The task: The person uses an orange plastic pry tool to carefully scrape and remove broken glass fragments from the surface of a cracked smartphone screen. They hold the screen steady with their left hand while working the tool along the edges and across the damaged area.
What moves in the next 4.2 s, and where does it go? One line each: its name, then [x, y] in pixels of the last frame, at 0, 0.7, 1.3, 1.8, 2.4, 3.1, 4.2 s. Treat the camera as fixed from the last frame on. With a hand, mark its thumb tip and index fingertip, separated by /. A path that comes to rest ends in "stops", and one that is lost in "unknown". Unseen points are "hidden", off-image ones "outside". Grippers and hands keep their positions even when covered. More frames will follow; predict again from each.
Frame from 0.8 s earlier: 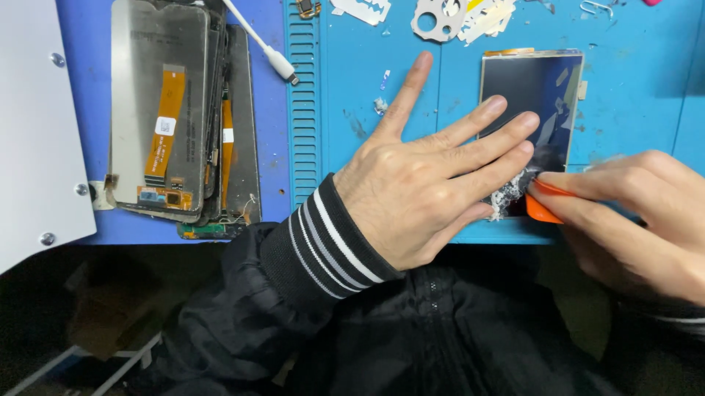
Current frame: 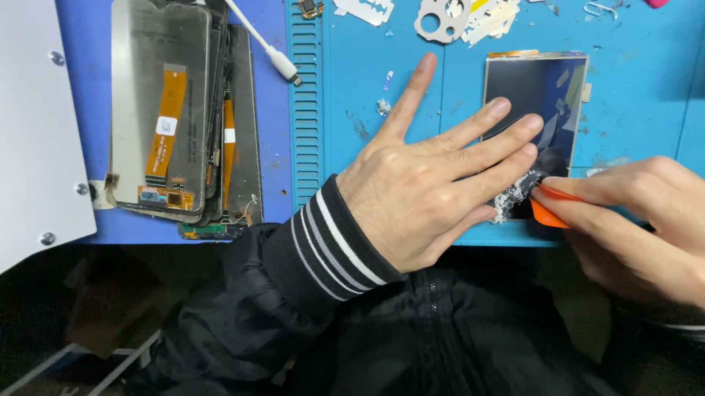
orange plastic pry tool: [549, 205] [535, 201] [537, 203] [542, 197] [575, 208] [559, 212] [569, 212]
left hand: [500, 213]/[540, 146] [500, 211]/[539, 149] [499, 210]/[538, 146] [499, 211]/[539, 149] [515, 223]/[570, 154] [511, 233]/[564, 168] [516, 228]/[564, 161]
right hand: [554, 214]/[537, 189] [552, 214]/[529, 188] [548, 221]/[532, 188] [553, 211]/[535, 184] [611, 238]/[580, 194] [583, 238]/[555, 205] [598, 242]/[564, 201]

